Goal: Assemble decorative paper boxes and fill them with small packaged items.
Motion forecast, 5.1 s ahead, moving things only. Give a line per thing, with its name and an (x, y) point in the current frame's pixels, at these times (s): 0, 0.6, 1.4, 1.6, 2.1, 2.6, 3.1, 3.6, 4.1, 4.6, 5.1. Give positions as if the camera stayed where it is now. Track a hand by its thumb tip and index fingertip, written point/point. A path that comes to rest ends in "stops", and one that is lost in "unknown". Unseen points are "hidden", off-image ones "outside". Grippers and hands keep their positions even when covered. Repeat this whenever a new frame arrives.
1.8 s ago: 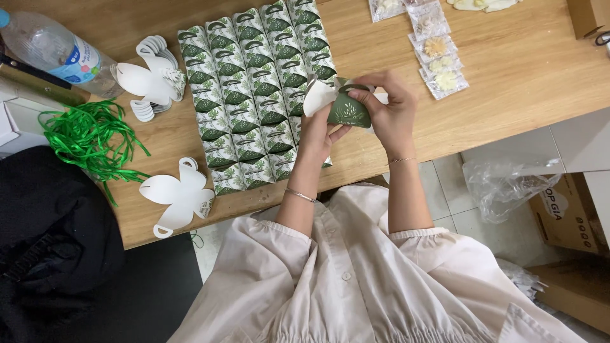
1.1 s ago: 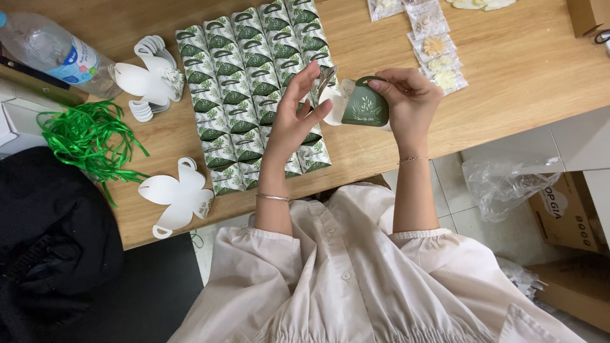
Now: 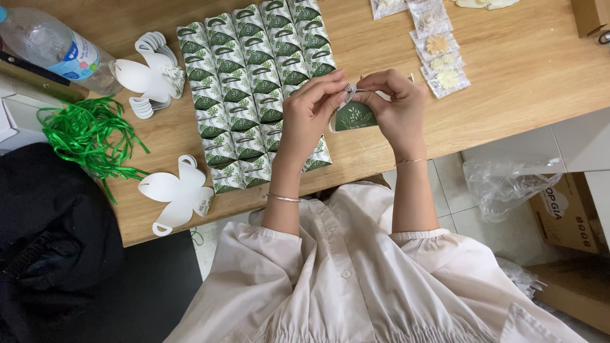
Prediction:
green and white paper favor box: (354, 109) (355, 112) (349, 103) (348, 99) (339, 93) (344, 96) (345, 94) (342, 87) (347, 90) (353, 94) (344, 116)
left hand: (344, 94)/(347, 84) (345, 98)/(346, 81) (330, 93)/(328, 87) (332, 87)/(328, 86) (319, 79)/(315, 82) (331, 85)/(327, 85) (333, 85)/(329, 82) (343, 87)/(330, 74) (332, 84)/(331, 90) (332, 90)/(321, 75) (213, 164)/(212, 157)
right hand: (357, 92)/(364, 84) (358, 93)/(365, 86) (337, 104)/(340, 81) (344, 98)/(343, 79) (379, 74)/(397, 39) (350, 98)/(357, 62) (353, 88)/(353, 76) (355, 80)/(359, 77) (360, 75)/(365, 75) (367, 74)/(370, 74) (350, 107)/(351, 108)

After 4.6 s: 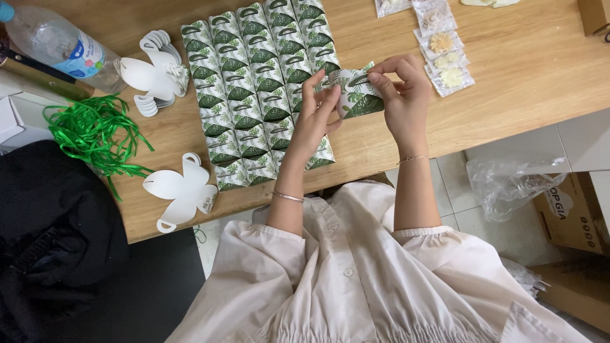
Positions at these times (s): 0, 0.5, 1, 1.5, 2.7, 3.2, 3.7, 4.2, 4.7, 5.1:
green and white paper favor box: (356, 93) (347, 116) (341, 119) (346, 118) stops
green and white paper favor box: (185, 191) (185, 191) (179, 199) (177, 200) (266, 110) (404, 109) (385, 130) stops
clear packet with pale yellow flower: (452, 78) (452, 78) (452, 78) (452, 78) (452, 78) (452, 78) (452, 78) (458, 81) (458, 97) (479, 73)
left hand: (335, 90)/(324, 74) (217, 164)/(215, 157) (202, 203)/(178, 195) (213, 201)/(207, 201) (285, 146)/(284, 141) (408, 176)/(415, 156) (394, 179)/(395, 170) (387, 175)/(384, 168) (383, 175)/(379, 165) (382, 145)/(378, 131)
right hand: (370, 74)/(373, 73) (354, 107)/(354, 107) (346, 111)/(348, 109) (343, 97)/(341, 94) (321, 116)/(302, 99) (405, 115)/(404, 114) (388, 135)/(404, 131) (467, 88)/(484, 80) (444, 103)/(473, 100) (463, 83)/(480, 72)

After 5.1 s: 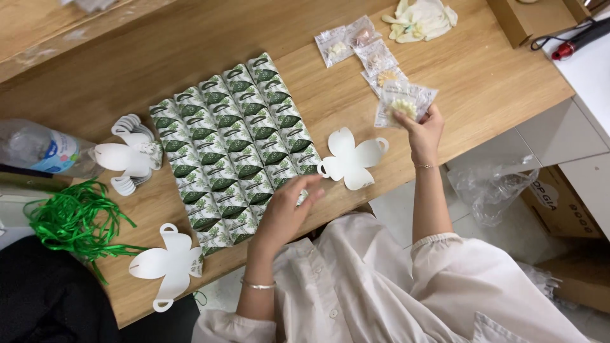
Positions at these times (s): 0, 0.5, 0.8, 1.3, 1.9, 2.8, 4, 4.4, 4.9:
clear packet with pale yellow flower: (404, 106) (267, 127) (273, 142) (284, 155) (279, 146) (287, 152) (256, 142) (252, 140) (271, 142)
left hand: (321, 191)/(318, 177) (250, 126)/(256, 117) (259, 140)/(262, 133) (291, 164)/(250, 117) (282, 159)/(265, 130) (284, 162)/(256, 129) (243, 136)/(239, 133) (234, 138)/(233, 136) (242, 136)/(255, 131)
right hand: (396, 114)/(408, 102) (285, 134)/(304, 89) (284, 147)/(297, 95) (297, 121)/(299, 124) (300, 121)/(308, 91) (290, 157)/(293, 142) (282, 138)/(282, 135) (291, 127)/(289, 127) (291, 126)/(285, 120)

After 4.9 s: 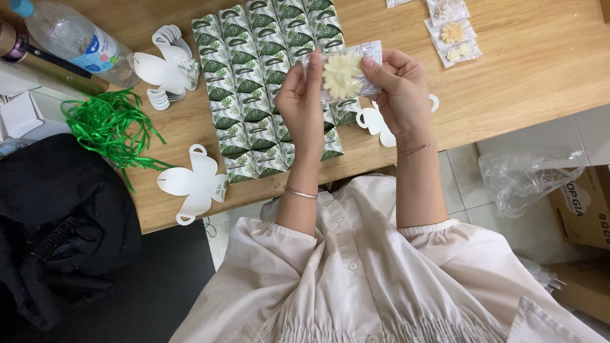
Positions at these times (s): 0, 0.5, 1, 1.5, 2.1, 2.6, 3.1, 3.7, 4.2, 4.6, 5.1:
green and white paper favor box: (381, 122) (381, 122) (394, 116) (398, 122) (399, 92) (382, 92) (364, 80) (368, 85) (367, 85) (361, 84) (358, 84)
clear packet with pale yellow flower: (343, 73) (353, 77) (439, 71) (434, 100) (392, 93) (376, 94) (357, 82) (363, 86) (361, 86) (357, 87) (356, 87)
left hand: (313, 61)/(325, 60) (316, 65)/(328, 60) (380, 132)/(371, 133) (378, 135)/(373, 139) (358, 102)/(354, 86) (366, 94)/(360, 85) (349, 83)/(339, 75) (355, 88)/(333, 64) (359, 88)/(337, 64) (355, 86)/(332, 65) (340, 85)/(319, 63)
right hand: (368, 60)/(360, 54) (377, 63)/(373, 60) (467, 64)/(458, 62) (458, 94)/(455, 93) (416, 82)/(412, 81) (389, 82)/(394, 74) (392, 89)/(416, 47) (381, 76)/(394, 68) (381, 78)/(386, 79) (378, 80)/(376, 85) (377, 82)/(384, 65)

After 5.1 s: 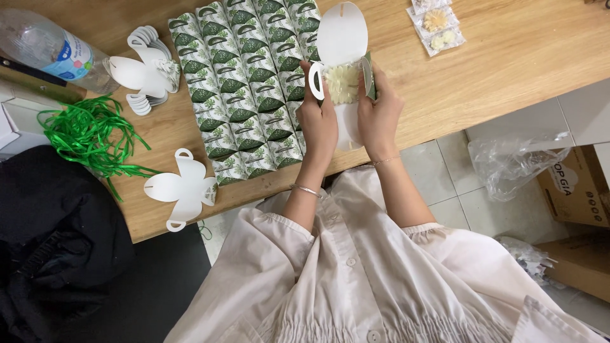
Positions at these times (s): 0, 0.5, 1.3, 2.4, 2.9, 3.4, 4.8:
green and white paper favor box: (342, 80) (345, 78) (338, 74) (331, 115) (334, 126) (337, 132) (341, 93)
left hand: (325, 81)/(302, 59) (353, 83)/(302, 53) (344, 93)/(310, 47) (312, 83)/(322, 81) (330, 102)/(331, 89) (337, 103)/(339, 94) (334, 83)/(325, 85)
right hand: (362, 76)/(369, 59) (358, 92)/(376, 48) (349, 108)/(352, 44) (344, 109)/(334, 88) (347, 114)/(341, 114) (347, 120)/(351, 124) (354, 80)/(359, 83)

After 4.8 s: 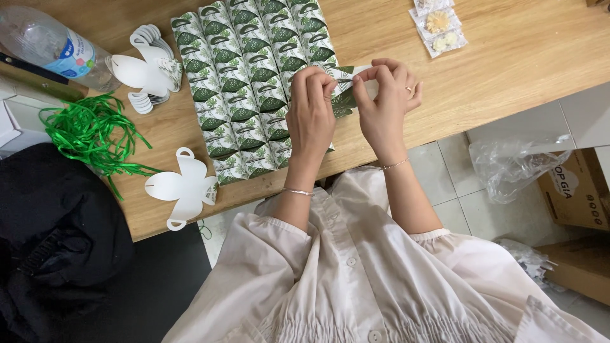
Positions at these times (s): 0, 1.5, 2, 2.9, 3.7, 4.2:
green and white paper favor box: (342, 91) (345, 94) (350, 82) (341, 91) (362, 112) (347, 133)
left hand: (335, 81)/(327, 83) (339, 83)/(333, 79) (348, 90)/(335, 63) (335, 85)/(312, 53) (291, 96)/(278, 86) (210, 186)/(212, 180)
right hand: (355, 79)/(360, 82) (358, 81)/(359, 71) (358, 83)/(361, 77) (345, 94)/(346, 87) (365, 112)/(368, 105) (352, 131)/(351, 125)

